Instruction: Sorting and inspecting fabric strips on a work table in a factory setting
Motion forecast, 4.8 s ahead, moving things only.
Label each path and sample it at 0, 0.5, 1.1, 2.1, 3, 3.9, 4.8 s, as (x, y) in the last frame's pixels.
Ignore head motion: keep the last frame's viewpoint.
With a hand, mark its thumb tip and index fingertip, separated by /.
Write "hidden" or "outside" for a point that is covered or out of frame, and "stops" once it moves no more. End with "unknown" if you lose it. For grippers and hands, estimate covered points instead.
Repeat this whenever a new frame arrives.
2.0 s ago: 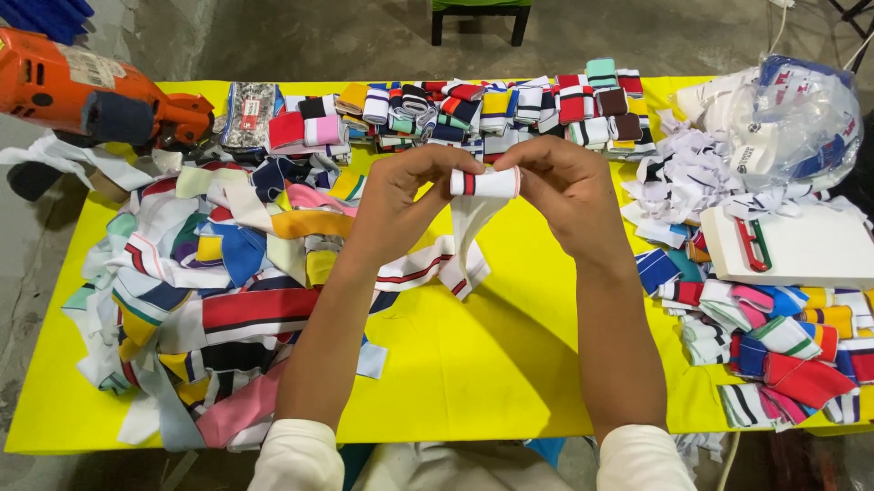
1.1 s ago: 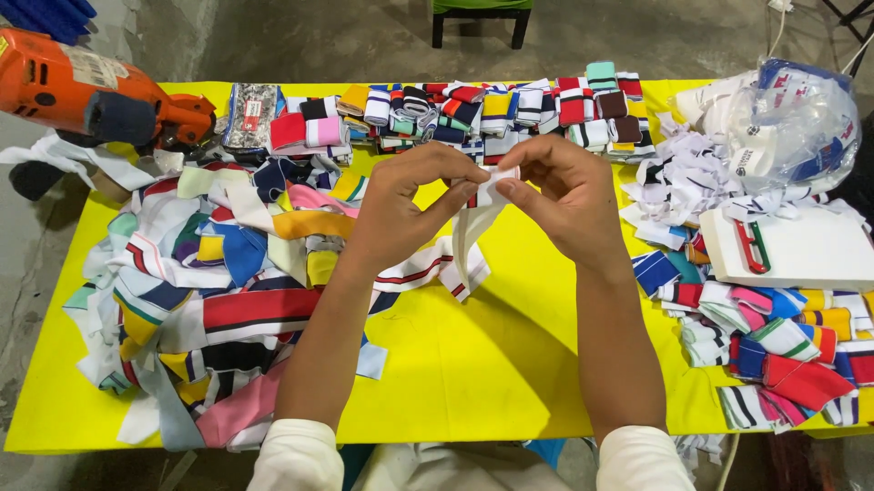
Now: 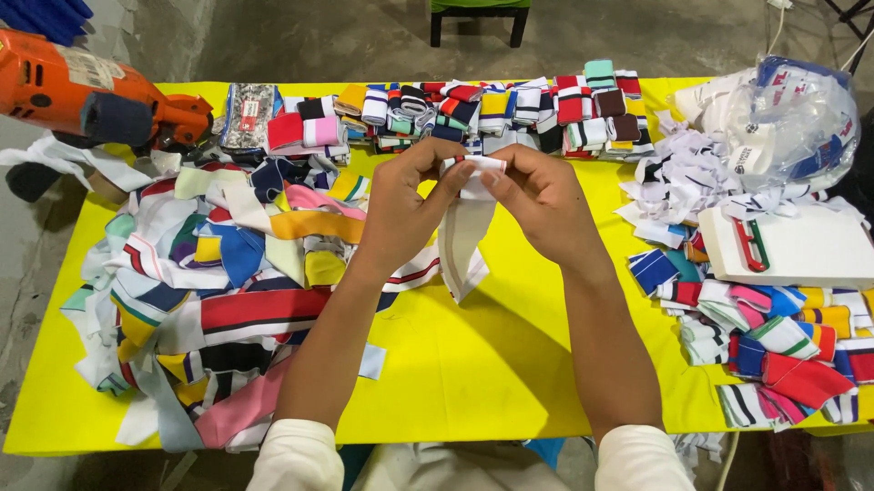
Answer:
white fabric strip with red and black stripe: (470, 202) (467, 200) (481, 197) (478, 211) (456, 194) (486, 213) (521, 209)
left hand: (467, 169)/(472, 154) (462, 168)/(465, 151) (471, 185)/(473, 159) (449, 188)/(480, 178) (434, 163)/(437, 145) (485, 185)/(490, 163) (517, 241)/(519, 204)
right hand: (487, 173)/(471, 170) (479, 183)/(470, 167) (488, 179)/(484, 155) (526, 179)/(497, 175) (461, 235)/(435, 229) (512, 182)/(502, 172) (546, 170)/(549, 166)

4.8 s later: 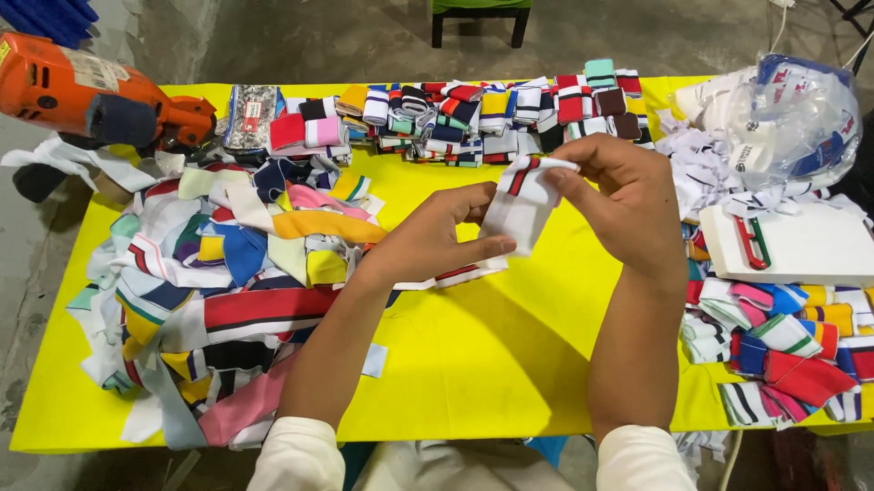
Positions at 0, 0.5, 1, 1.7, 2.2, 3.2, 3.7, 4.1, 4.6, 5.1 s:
white fabric strip with red and black stripe: (520, 209) (551, 173) (581, 191) (488, 227) (487, 216) (489, 216) (485, 216) (477, 209) stops
left hand: (516, 241)/(518, 204) (500, 230)/(503, 193) (486, 226)/(483, 179) (484, 196)/(497, 182) (497, 188)/(481, 178) (469, 188)/(481, 172) (486, 197)/(486, 154) (470, 186)/(481, 162) (461, 170)/(465, 151) (468, 169)/(469, 154)
right hand: (545, 171)/(547, 166) (640, 106)/(644, 103) (685, 103)/(689, 106) (513, 201)/(496, 186) (496, 198)/(485, 173) (518, 189)/(500, 177) (501, 195)/(493, 179) (504, 168)/(498, 126) (475, 177)/(471, 160) (485, 179)/(477, 169)

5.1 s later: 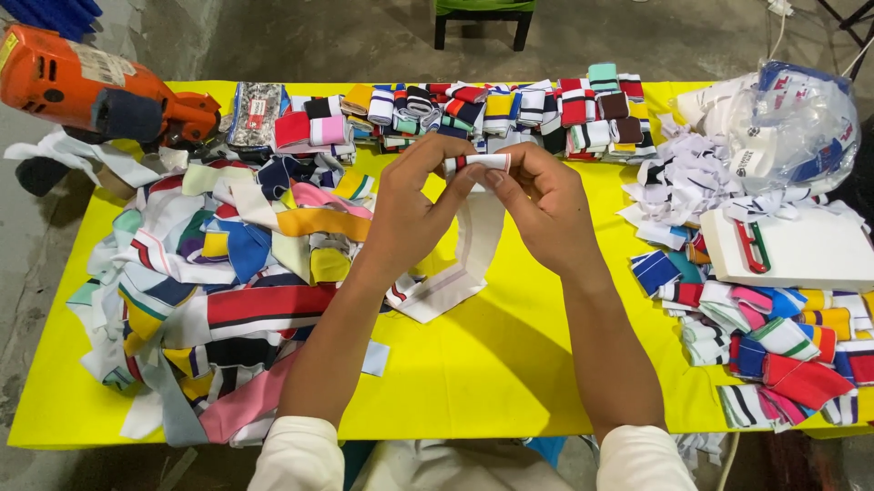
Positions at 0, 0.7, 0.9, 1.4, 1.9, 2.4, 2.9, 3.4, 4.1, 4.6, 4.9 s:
white fabric strip with red and black stripe: (478, 207) (409, 166) (344, 143) (255, 146) (454, 210) (485, 218) (484, 214) (475, 215) (482, 216) stops
left hand: (477, 167)/(478, 152) (347, 119)/(352, 110) (207, 104)/(216, 109) (45, 155)/(9, 150) (454, 161)/(451, 147) (487, 187)/(493, 167) (486, 178)/(484, 162) (476, 163)/(474, 164) (489, 177)/(490, 162) (484, 177)/(487, 156) (484, 173)/(484, 154)
right hand: (493, 177)/(485, 167) (459, 240)/(439, 245) (487, 215)/(481, 236) (554, 173)/(564, 203) (548, 214)/(529, 170) (506, 197)/(497, 177) (493, 195)/(487, 171) (488, 187)/(473, 166) (498, 181)/(480, 172) (500, 182)/(485, 170) (498, 185)/(486, 165)

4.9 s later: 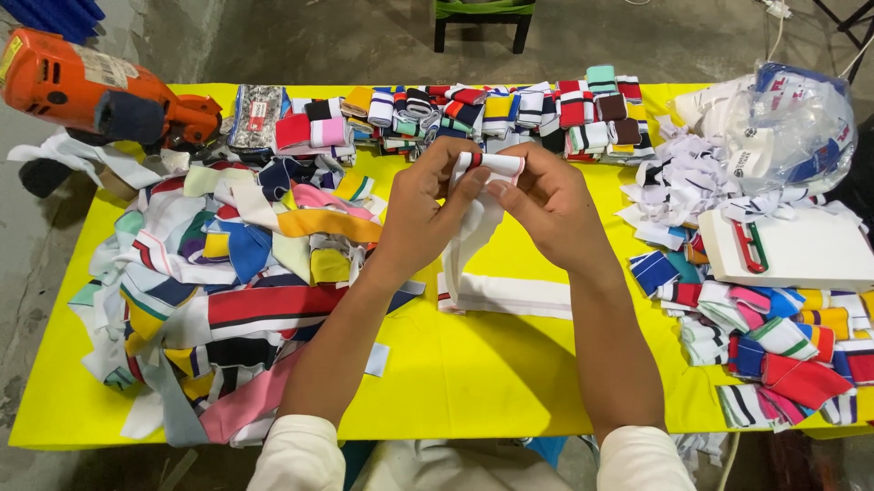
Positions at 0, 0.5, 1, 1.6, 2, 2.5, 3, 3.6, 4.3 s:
white fabric strip with red and black stripe: (481, 211) (487, 212) (485, 212) (480, 215) (476, 218) (520, 188) (589, 185) (504, 179) (483, 163)
left hand: (484, 174)/(483, 155) (483, 195)/(495, 170) (476, 193)/(493, 169) (462, 182)/(491, 179) (482, 192)/(484, 162) (516, 232)/(504, 164) (481, 251)/(490, 217) (508, 148)/(504, 136) (468, 131)/(475, 129)
right hand: (497, 186)/(486, 166) (506, 187)/(495, 168) (504, 192)/(494, 171) (532, 188)/(502, 180) (502, 189)/(503, 162) (587, 126)/(585, 125) (710, 97)/(715, 105) (516, 138)/(519, 130) (501, 133)/(496, 106)

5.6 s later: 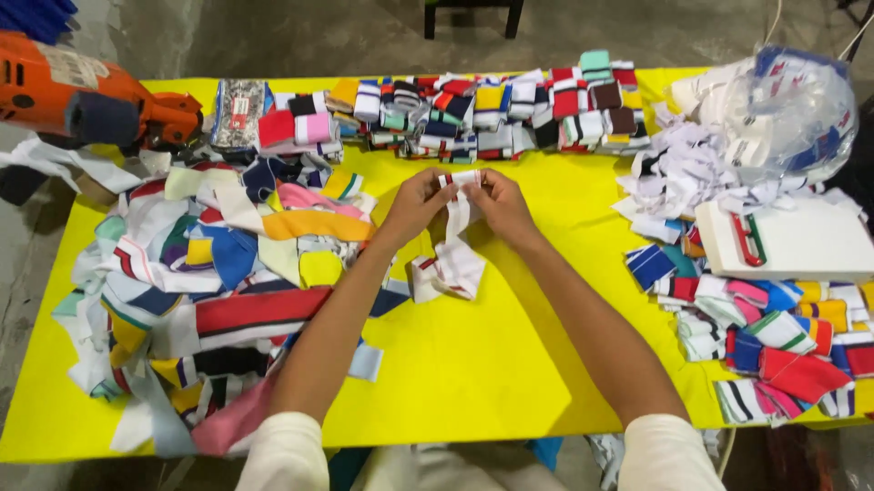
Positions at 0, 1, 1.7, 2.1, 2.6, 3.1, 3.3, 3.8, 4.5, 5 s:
left hand: (452, 186)/(454, 183) (442, 195)/(444, 180) (431, 188)/(448, 180) (444, 181)/(455, 181) stops
right hand: (467, 185)/(460, 182) (468, 194)/(463, 181) (479, 189)/(465, 184) (470, 188)/(476, 166) (457, 196)/(467, 154) (461, 195)/(456, 186) (468, 189)/(463, 180) (467, 190)/(464, 179) (465, 192)/(464, 180) (447, 201)/(459, 158)

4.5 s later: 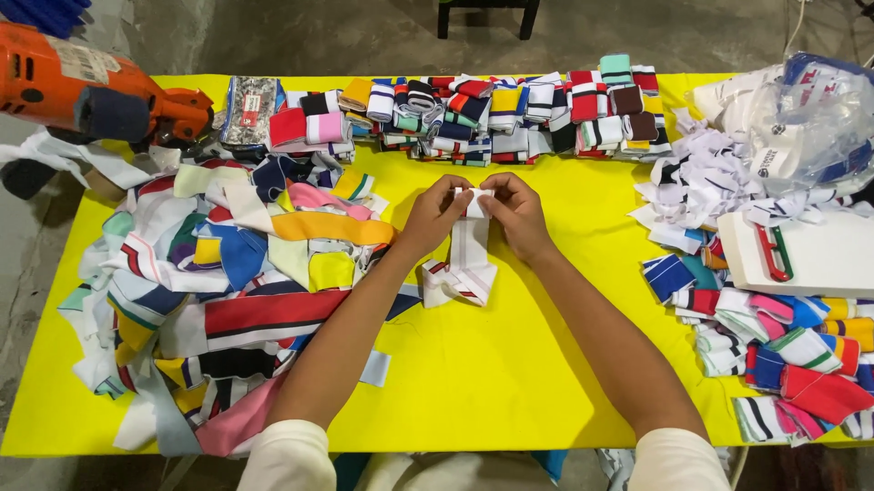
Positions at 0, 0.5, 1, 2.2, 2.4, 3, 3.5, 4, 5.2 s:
white fabric strip with red and black stripe: (470, 230) (465, 233) (466, 229) (436, 258) (439, 258) (461, 249) (463, 252) (458, 238) (465, 239)
left hand: (466, 192)/(472, 189) (461, 191)/(469, 186) (459, 192)/(468, 189) (419, 164)/(418, 159) (421, 163)/(419, 160) (451, 182)/(458, 175) (467, 190)/(472, 182) (464, 197)/(465, 184) (458, 186)/(466, 178)
right hand: (481, 198)/(480, 186) (463, 207)/(475, 163) (476, 201)/(472, 197) (455, 404)/(475, 412) (518, 408)/(553, 380) (493, 229)/(506, 182) (477, 205)/(472, 197) (483, 204)/(480, 187) (489, 186)/(494, 169)

